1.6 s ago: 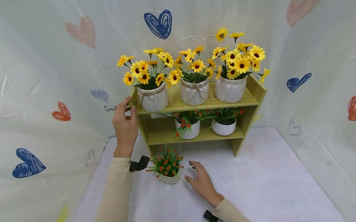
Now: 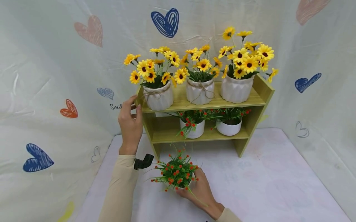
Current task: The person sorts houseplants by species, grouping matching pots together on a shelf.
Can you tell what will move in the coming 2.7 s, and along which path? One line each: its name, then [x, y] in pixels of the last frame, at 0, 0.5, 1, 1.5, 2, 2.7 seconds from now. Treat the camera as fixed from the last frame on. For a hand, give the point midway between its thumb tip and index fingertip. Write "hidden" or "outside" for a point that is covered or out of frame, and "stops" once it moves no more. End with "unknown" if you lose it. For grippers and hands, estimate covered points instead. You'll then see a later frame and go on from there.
cream pot with small orange flowers: [179, 175] [179, 151] [170, 136] [166, 130] [163, 128] [165, 128]
right hand: [178, 179] [174, 153] [169, 141] [166, 135] [164, 134] [168, 141]

